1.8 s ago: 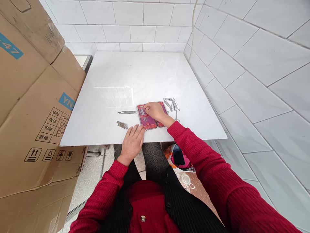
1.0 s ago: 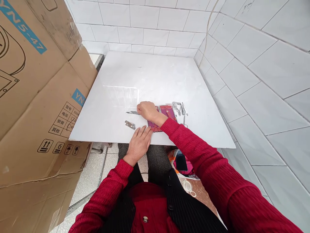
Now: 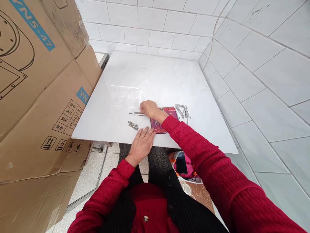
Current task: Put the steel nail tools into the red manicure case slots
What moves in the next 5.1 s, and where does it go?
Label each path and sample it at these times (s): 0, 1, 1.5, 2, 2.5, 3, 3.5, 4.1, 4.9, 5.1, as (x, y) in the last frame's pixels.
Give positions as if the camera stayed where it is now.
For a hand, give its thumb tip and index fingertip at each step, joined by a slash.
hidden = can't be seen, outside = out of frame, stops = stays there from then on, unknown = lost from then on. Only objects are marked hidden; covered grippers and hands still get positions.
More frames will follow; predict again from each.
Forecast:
short slim steel nail tool: (139, 112) (140, 108) (158, 111) (158, 112) (158, 112) (158, 114) (160, 116) stops
right hand: (144, 110)/(141, 111) (144, 108)/(142, 109) (158, 110)/(156, 104) (160, 109)/(157, 105) (161, 108)/(156, 109) (161, 112)/(157, 110) (161, 124)/(159, 119) (165, 123)/(160, 122) (167, 122)/(163, 122) (163, 120)/(159, 120)

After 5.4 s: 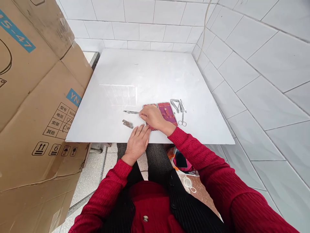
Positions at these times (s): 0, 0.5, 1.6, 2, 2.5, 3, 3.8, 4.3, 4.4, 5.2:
thin steel nail pick: (132, 112) (130, 112) (130, 111) (131, 109) (133, 113) (142, 108) (154, 107) (154, 108) (154, 109) (155, 111)
right hand: (141, 114)/(141, 118) (135, 111)/(136, 115) (135, 112)/(135, 114) (136, 110)/(135, 113) (136, 112)/(135, 113) (143, 107)/(142, 107) (155, 105)/(153, 99) (156, 104)/(152, 102) (157, 104)/(152, 103) (157, 106)/(152, 108)

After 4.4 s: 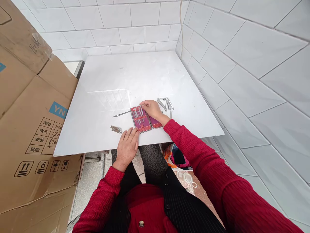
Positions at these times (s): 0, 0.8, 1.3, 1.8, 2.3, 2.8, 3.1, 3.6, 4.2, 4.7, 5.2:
long flat steel nail file: (122, 114) (122, 114) (122, 114) (122, 116) (119, 110) (141, 107) (141, 105) (142, 108) (142, 107) (142, 108) (143, 111)
right hand: (143, 106)/(139, 106) (144, 109)/(140, 110) (136, 109)/(134, 112) (125, 112)/(125, 114) (123, 110)/(118, 111) (141, 109)/(136, 97) (143, 109)/(137, 95) (143, 109)/(136, 96) (145, 108)/(137, 98) (145, 105)/(137, 102) (142, 104)/(137, 102)

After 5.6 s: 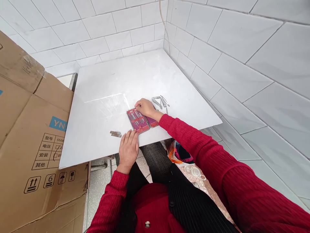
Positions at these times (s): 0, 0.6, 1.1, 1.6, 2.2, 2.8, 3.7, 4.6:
wide steel nail clipper: (115, 135) (115, 135) (115, 135) (115, 135) (115, 135) (115, 139) (125, 129) (142, 129)
left hand: (136, 141)/(139, 132) (136, 141)/(139, 131) (136, 141)/(139, 132) (136, 141)/(139, 133) (140, 144)/(140, 140) (140, 145)/(141, 143) (140, 144)/(140, 136) (139, 143)/(141, 134)
right hand: (138, 107)/(135, 109) (141, 108)/(135, 110) (149, 126)/(144, 126) (151, 130)/(145, 128) (124, 139)/(125, 141) (117, 138)/(121, 138) (129, 130)/(127, 128) (148, 130)/(145, 131)

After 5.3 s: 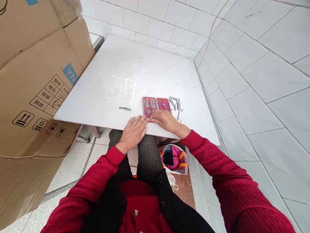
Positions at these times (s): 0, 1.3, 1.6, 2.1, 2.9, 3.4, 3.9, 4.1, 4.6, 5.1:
left hand: (145, 128)/(149, 120) (145, 128)/(147, 124) (145, 128)/(147, 122) (145, 129)/(147, 124) (145, 128)/(147, 124) (145, 129)/(147, 123) (145, 128)/(146, 125) (145, 128)/(146, 126) stops
right hand: (151, 119)/(150, 121) (128, 112)/(128, 110) (130, 112)/(128, 111) (127, 111)/(128, 112) (127, 113)/(127, 112) (125, 110)/(127, 113) (124, 112)/(126, 114) (125, 112)/(127, 114) (126, 113)/(127, 115) (128, 114)/(125, 113)

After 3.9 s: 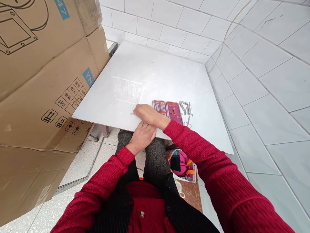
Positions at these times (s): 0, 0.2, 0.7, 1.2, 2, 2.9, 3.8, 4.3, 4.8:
narrow steel nail clipper: (134, 114) (134, 114) (134, 115) (136, 115) (163, 115) (161, 119) stops
left hand: (155, 131)/(156, 128) (155, 131)/(156, 128) (155, 131)/(155, 130) (155, 131)/(155, 130) (155, 130)/(158, 123) (155, 130)/(159, 122) (159, 122)/(160, 116) (162, 122)/(160, 117) (162, 122)/(162, 116)
right hand: (135, 113)/(137, 115) (136, 114)/(137, 116) (136, 115)/(138, 117) (138, 116)/(136, 114) (166, 117)/(165, 116) (164, 118)/(163, 118) (161, 118)/(156, 117) (163, 117)/(160, 116) (164, 117)/(162, 118)

